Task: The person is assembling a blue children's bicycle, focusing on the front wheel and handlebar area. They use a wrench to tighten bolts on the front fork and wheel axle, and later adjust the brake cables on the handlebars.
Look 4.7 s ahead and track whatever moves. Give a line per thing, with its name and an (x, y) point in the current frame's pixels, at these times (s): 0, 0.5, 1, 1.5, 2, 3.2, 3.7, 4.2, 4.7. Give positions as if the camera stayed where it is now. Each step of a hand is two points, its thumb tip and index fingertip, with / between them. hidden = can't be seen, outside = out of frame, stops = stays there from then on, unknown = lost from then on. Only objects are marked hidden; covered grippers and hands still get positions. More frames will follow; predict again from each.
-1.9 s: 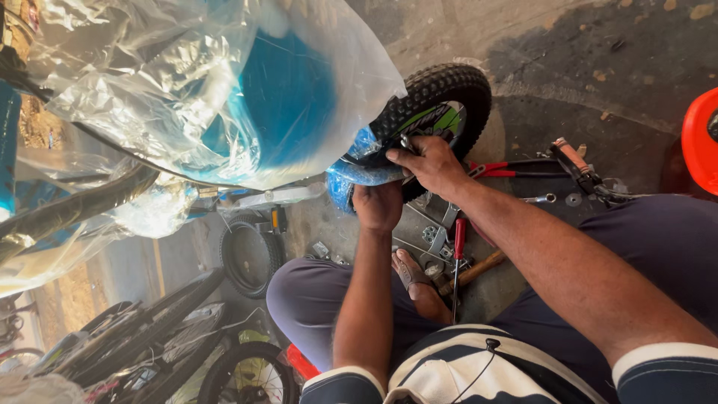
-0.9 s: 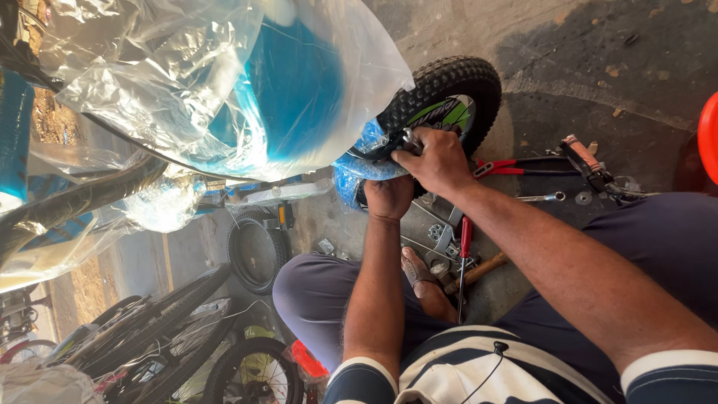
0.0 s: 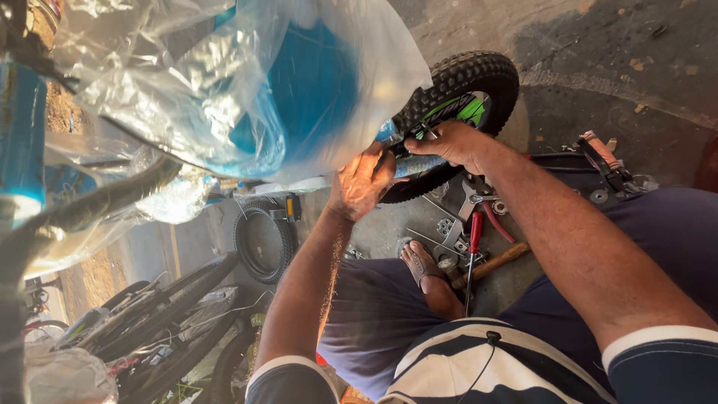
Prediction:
blue children's bicycle wrapped in plastic: (275, 140) (280, 132) (266, 128) (274, 126) (283, 125) (289, 125) (263, 145) (281, 133) (288, 126)
small silver open-end wrench: (432, 135) (437, 134) (430, 131) (417, 146) (440, 145) (432, 139) (426, 146) (423, 137) (420, 143)
left hand: (387, 170)/(392, 155) (402, 174)/(394, 149) (383, 159)/(399, 143) (392, 158)/(409, 147) (394, 159)/(412, 140) (394, 156)/(409, 144) (386, 165)/(400, 146) (393, 161)/(404, 152) (394, 160)/(410, 147)
right hand: (408, 146)/(413, 145) (411, 145)/(420, 149) (403, 151)/(414, 144) (411, 148)/(423, 149) (431, 156)/(449, 148) (410, 155)/(428, 142) (407, 165)/(424, 142) (422, 140)/(428, 143) (415, 140)/(427, 138)

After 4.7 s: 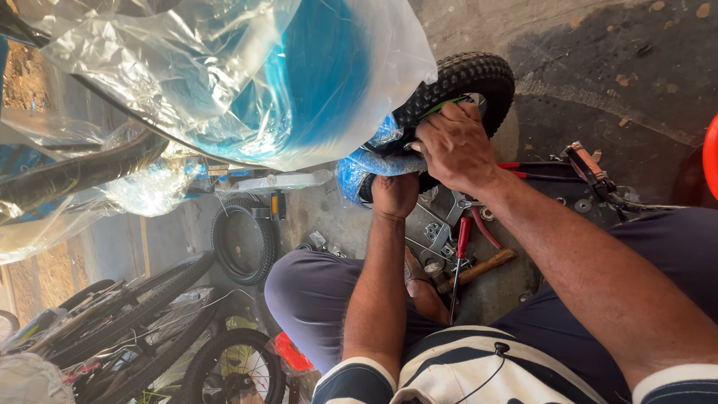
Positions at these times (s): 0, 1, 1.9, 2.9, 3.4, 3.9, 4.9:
blue children's bicycle wrapped in plastic: (275, 123) (259, 132) (258, 137) (268, 122) (285, 119) (291, 120) (259, 127)
small silver open-end wrench: (417, 146) (406, 144) (401, 153) (421, 135) (423, 137) (427, 139) (449, 89)
left hand: (387, 161)/(403, 147) (377, 155)/(328, 143) (375, 155)/(330, 141) (377, 163)/(388, 149) (395, 150)/(411, 135) (400, 148)/(412, 135) (373, 178)/(385, 158)
right hand: (412, 143)/(425, 141) (406, 148)/(410, 144) (400, 152)/(395, 171) (430, 140)/(423, 131) (439, 125)/(428, 125) (430, 135)/(438, 137) (440, 95)/(446, 85)

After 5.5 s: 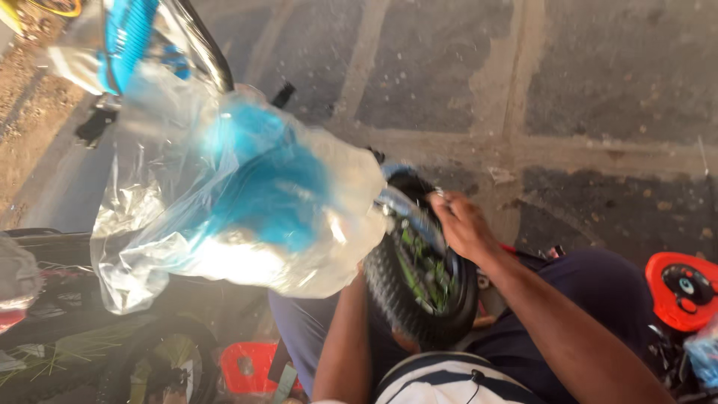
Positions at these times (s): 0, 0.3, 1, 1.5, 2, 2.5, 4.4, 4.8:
blue children's bicycle wrapped in plastic: (286, 196) (274, 174) (409, 169) (503, 159) (440, 117) (447, 132) hidden (460, 116)
small silver open-end wrench: (442, 196) (412, 181) (492, 275) (540, 286) (444, 193) (452, 200) (431, 230) (427, 198)
left hand: (338, 221)/(355, 212) (357, 222)/(374, 222) (405, 213)/(425, 241) (349, 198)/(399, 182) (362, 219)/(358, 178) (389, 205)/(386, 180) unknown
right hand: (438, 199)/(433, 202) (407, 190)/(399, 202) (477, 287)/(454, 268) (531, 274)/(510, 250) (429, 193)/(428, 185) (440, 200)/(436, 196) (429, 235)/(436, 233) (425, 205)/(427, 202)

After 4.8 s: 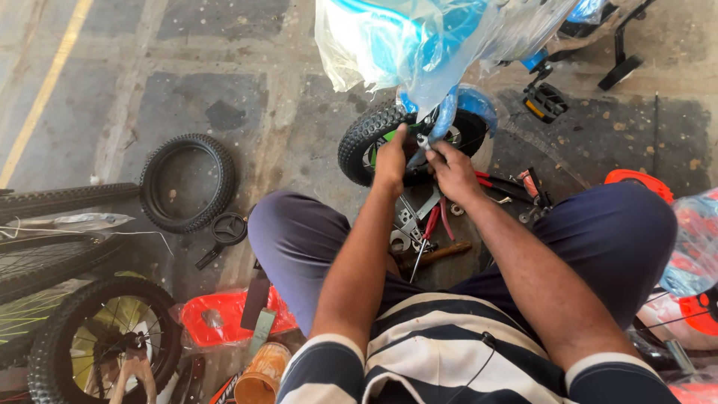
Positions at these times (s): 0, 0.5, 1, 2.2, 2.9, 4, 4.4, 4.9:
blue children's bicycle wrapped in plastic: (466, 56) (457, 67) (456, 63) (456, 65) (451, 76) (449, 73) (454, 77) (458, 78)
small silver open-end wrench: (429, 147) (428, 148) (424, 147) (437, 157) (427, 164) (442, 192) (432, 169) (419, 151)
left hand: (403, 131)/(414, 141) (411, 132)/(419, 147) (407, 133)/(417, 139) (409, 137)/(391, 132) (446, 111)/(434, 81) (392, 136)/(384, 133) (399, 146)/(413, 142) (406, 144)/(420, 145)
right hand: (427, 155)/(426, 152) (431, 153)/(435, 156) (424, 150)/(431, 152) (415, 155)/(453, 138) (414, 157)/(445, 145) (431, 194)/(444, 186) (437, 174)/(440, 170) (437, 151)/(439, 154)

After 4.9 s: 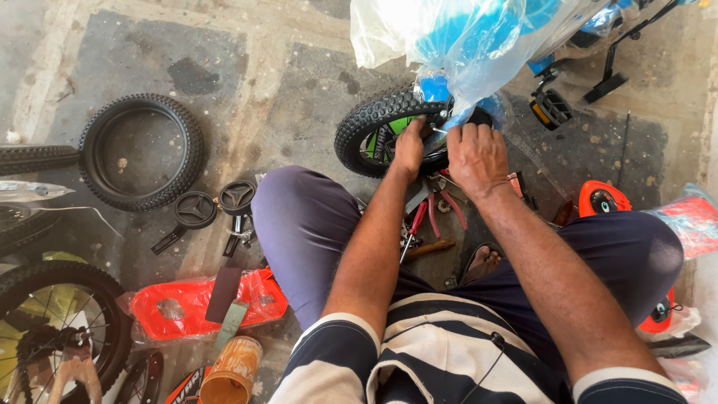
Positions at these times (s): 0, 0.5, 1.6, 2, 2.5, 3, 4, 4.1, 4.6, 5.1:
small silver open-end wrench: (442, 131) (442, 130) (443, 130) (456, 151) (464, 162) (439, 148) (441, 138) (441, 138) (437, 136) (435, 138)
left hand: (417, 119)/(430, 122) (418, 119)/(429, 121) (421, 116)/(431, 120) (427, 127)/(429, 129) (418, 126)/(425, 127) (417, 123)/(427, 124) (422, 121)/(433, 126) (422, 121)/(433, 126) (415, 121)/(428, 122) (402, 123)/(416, 121)
right hand: (462, 135)/(463, 138) (458, 135)/(463, 139) (444, 133)/(454, 142) (457, 154)/(469, 163) (462, 164)/(470, 171) (438, 153)/(441, 158) (445, 147)/(453, 150) (446, 147)/(453, 149) (439, 145)/(451, 148) (446, 142)/(457, 149)

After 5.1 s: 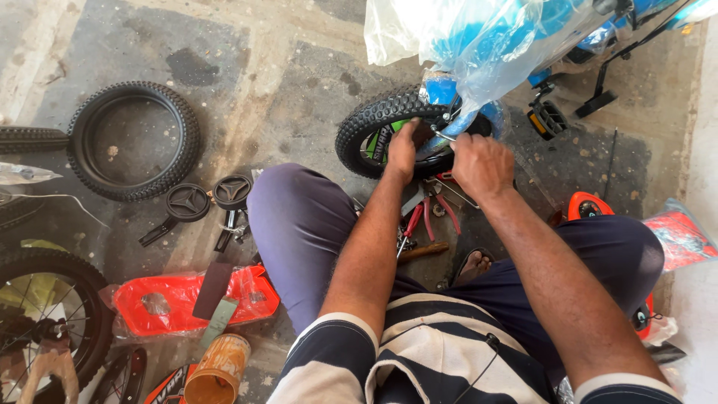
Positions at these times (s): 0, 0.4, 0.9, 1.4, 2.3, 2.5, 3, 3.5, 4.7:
blue children's bicycle wrapped in plastic: (494, 56) (494, 61) (494, 59) (487, 64) (506, 85) (499, 86) (481, 80) (465, 85) (485, 82)
small silver open-end wrench: (445, 137) (440, 130) (438, 132) (436, 133) (457, 163) (460, 156) (457, 153) (465, 157) (485, 167)
left hand: (411, 122)/(424, 120) (425, 118)/(434, 125) (424, 120)/(433, 126) (422, 119)/(430, 128) (433, 152)/(409, 121) (433, 151)/(415, 107) (469, 135)/(460, 111) (455, 137)/(446, 118) (441, 163)/(430, 143)
right hand: (457, 141)/(466, 149) (453, 140)/(461, 142) (452, 140)/(460, 143) (440, 137)/(456, 144) (457, 170)/(456, 172) (459, 160)/(461, 161) (449, 156)/(464, 169) (462, 169)/(470, 158) (467, 167)/(481, 165)

